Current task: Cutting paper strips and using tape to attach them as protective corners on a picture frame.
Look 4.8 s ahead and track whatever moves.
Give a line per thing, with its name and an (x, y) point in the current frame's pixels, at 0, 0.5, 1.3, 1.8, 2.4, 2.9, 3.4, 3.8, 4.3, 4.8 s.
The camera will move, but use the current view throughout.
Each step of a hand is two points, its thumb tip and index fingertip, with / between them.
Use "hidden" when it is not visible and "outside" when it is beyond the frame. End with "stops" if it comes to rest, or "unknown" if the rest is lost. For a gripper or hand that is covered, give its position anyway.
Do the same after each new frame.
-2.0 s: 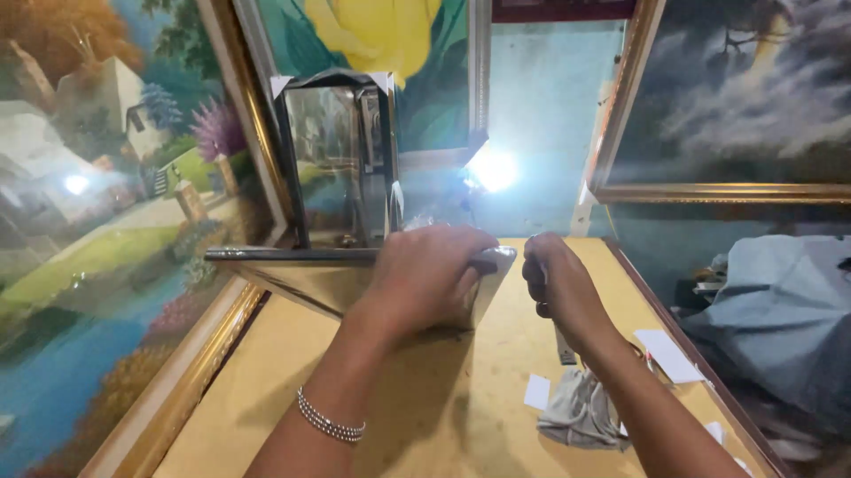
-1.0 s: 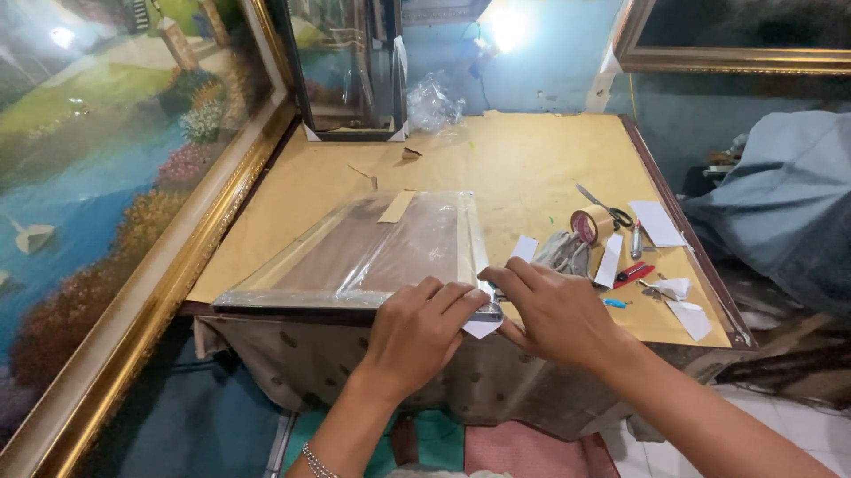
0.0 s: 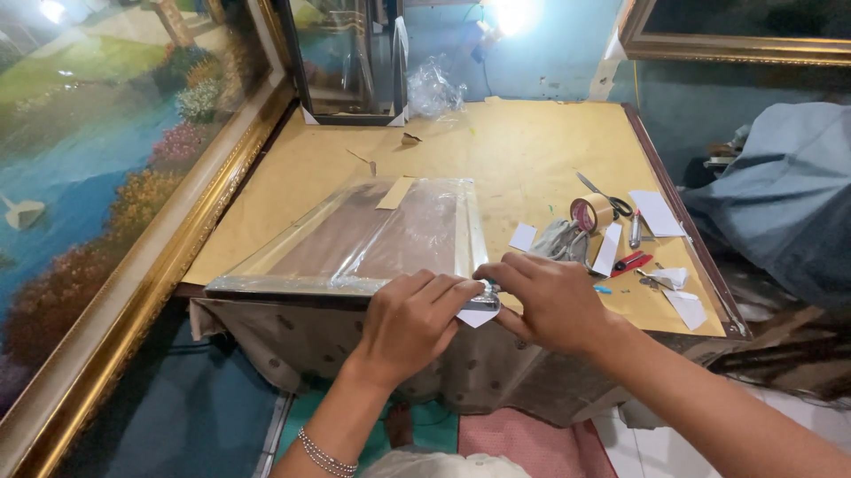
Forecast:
black-framed mirror wrapped in plastic: (366, 242) (357, 224) (368, 44) (370, 29) (383, 39) (376, 31) (370, 54) (347, 101) (332, 202) (336, 210)
metal stapler with blue tips: (489, 289) (520, 227) (523, 31) outside outside outside (545, 42) (568, 131) (451, 222) (453, 239)
small white paper piece: (477, 315) (464, 281) outside outside outside outside outside (476, 78) (454, 242) (450, 253)
left hand: (463, 307)/(476, 286) (451, 280)/(464, 257) outside outside outside outside outside (459, 81)/(451, 69) (443, 252)/(439, 230) (437, 264)/(436, 239)
right hand: (493, 303)/(483, 275) (521, 204)/(507, 222) outside outside outside outside outside (523, 53)/(508, 58) (452, 251)/(433, 204) (456, 259)/(432, 221)

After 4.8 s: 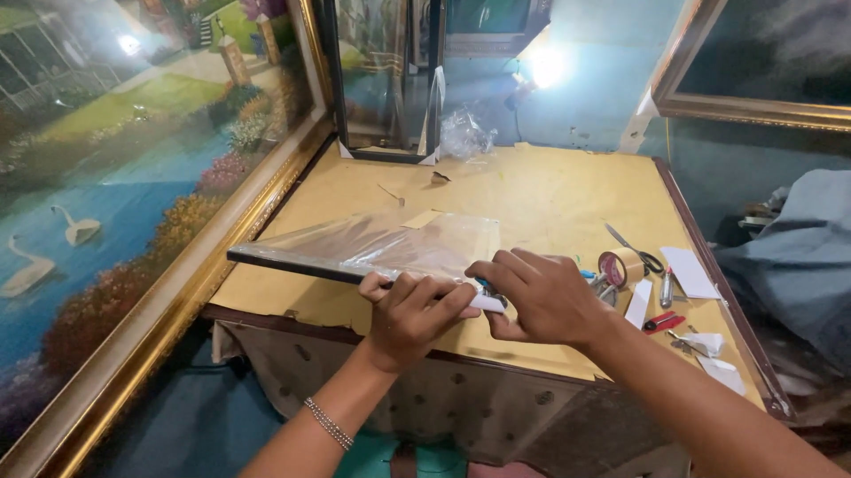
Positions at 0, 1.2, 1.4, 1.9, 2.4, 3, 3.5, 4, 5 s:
black-framed mirror wrapped in plastic: (379, 252) (374, 187) (405, 137) (418, 91) (460, 62) (423, 165) (411, 177) (419, 158) (426, 157)
metal stapler with blue tips: (489, 288) (530, 216) (543, 125) outside (660, 13) (563, 221) (565, 228) (556, 277) (578, 204)
small white paper piece: (487, 303) (489, 200) (497, 109) outside (638, 23) (533, 224) (527, 232) (530, 214) (539, 214)
small white paper piece: (549, 283) (549, 283) (549, 283) (549, 283) (549, 283) (549, 283) (549, 283) (545, 282) (563, 173)
left hand: (474, 313)/(473, 287) (484, 212)/(479, 175) (420, 120)/(375, 85) (353, 83)/(358, 87) outside/(421, 30) (477, 142)/(451, 136) (487, 168)/(470, 147) (531, 152)/(512, 147) (541, 166)/(556, 147)
right hand: (491, 308)/(469, 269) (493, 210)/(496, 193) (510, 117)/(516, 96) outside (635, 14)/outside (555, 202)/(559, 203) (549, 223)/(549, 219) (542, 298)/(555, 270) (569, 183)/(579, 189)

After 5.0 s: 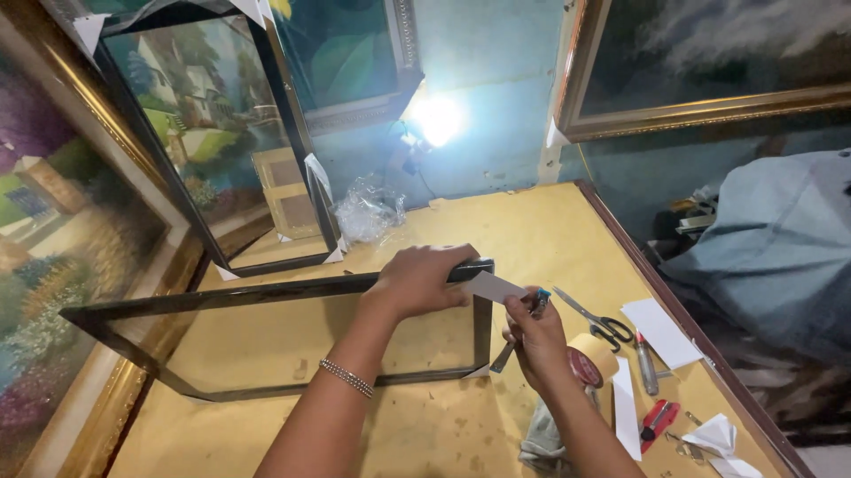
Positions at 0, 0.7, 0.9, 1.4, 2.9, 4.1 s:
black-framed mirror wrapped in plastic: (295, 339) (295, 337) (295, 337) (288, 334) (271, 389) outside
metal stapler with blue tips: (524, 323) (518, 294) (518, 294) (492, 323) (551, 363) outside
small white paper piece: (480, 372) (481, 368) (480, 368) hidden hidden (495, 414)
small white paper piece: (493, 287) (480, 272) (480, 271) (480, 265) (502, 339) outside
left hand: (462, 301)/(475, 262) (475, 280)/(475, 268) (478, 277)/(475, 269) (477, 274)/(450, 279) (495, 354)/(488, 334) outside
right hand: (505, 296)/(520, 299) (488, 283)/(497, 286) (489, 283)/(497, 286) (482, 315)/(494, 281) (544, 311)/(525, 324) outside/(532, 473)

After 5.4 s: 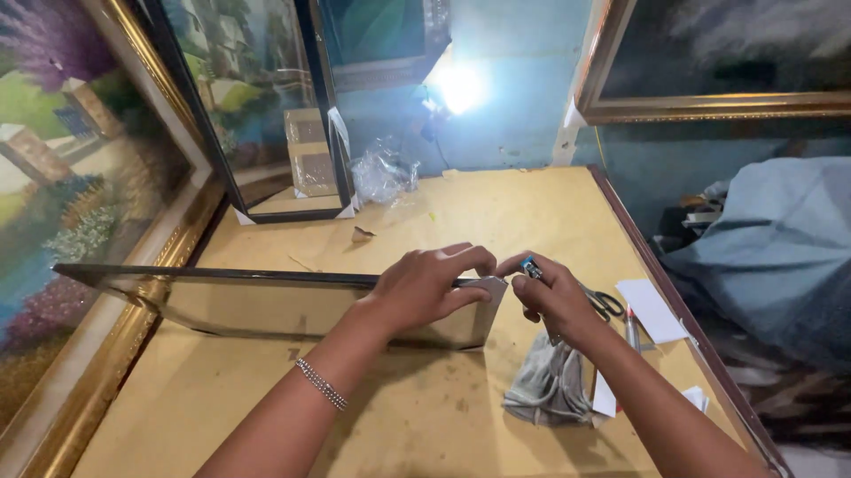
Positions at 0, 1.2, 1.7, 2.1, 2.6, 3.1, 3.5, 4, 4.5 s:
black-framed mirror wrapped in plastic: (293, 305) (319, 274) (318, 275) (313, 287) (287, 337) (288, 383) (283, 389) (279, 391) (276, 389)
metal stapler with blue tips: (536, 279) (512, 229) (500, 236) (530, 274) (506, 299) (481, 396) (472, 401) (495, 372) (496, 377)
small white paper piece: (473, 349) (470, 331) (473, 332) (474, 337) hidden hidden hidden hidden hidden
small white paper piece: (489, 289) (480, 238) (481, 242) (488, 264) (489, 345) (487, 418) (482, 423) (473, 420) (473, 417)
left hand: (484, 297)/(490, 269) (476, 234)/(464, 230) (478, 231)/(472, 228) (476, 261)/(478, 247) (483, 351)/(478, 332) (480, 431)/(475, 402) (472, 438)/(465, 409) (469, 435)/(459, 408) (470, 432)/(459, 404)
right hand: (512, 281)/(499, 269) (492, 224)/(491, 218) (479, 240)/(479, 230) (501, 261)/(491, 246) (506, 297)/(506, 322) (481, 429)/(458, 381) (477, 434)/(461, 397) (493, 384)/(477, 366) (497, 414)/(470, 357)

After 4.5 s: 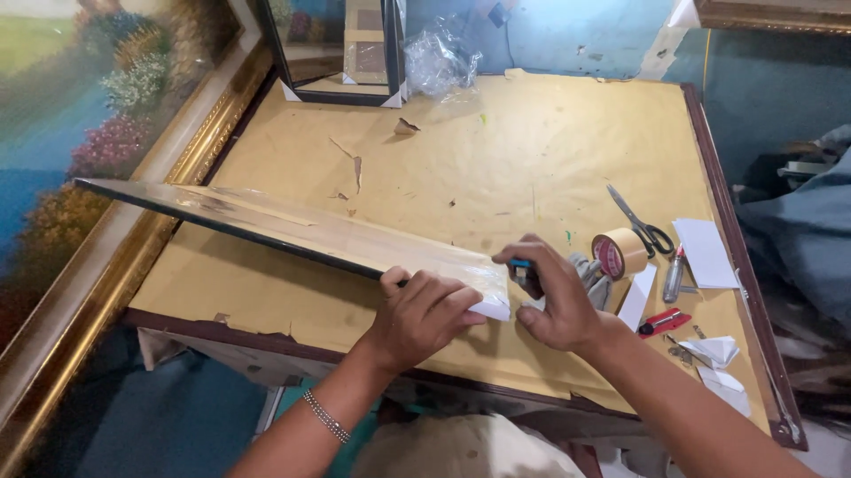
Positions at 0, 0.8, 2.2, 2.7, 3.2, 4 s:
black-framed mirror wrapped in plastic: (299, 240) (359, 157) (386, 127) outside outside hidden
metal stapler with blue tips: (524, 275) (582, 207) hidden hidden hidden (568, 282)
small white paper piece: hidden (497, 248) hidden hidden (351, 150) hidden
small white paper piece: (491, 307) (537, 142) (570, 127) (535, 146) (495, 169) hidden
left hand: (485, 319)/(479, 293) (477, 137)/(463, 113) (192, 3)/(206, 29) outside outside unknown
right hand: (516, 309)/(500, 253) (570, 212)/(575, 197) unknown

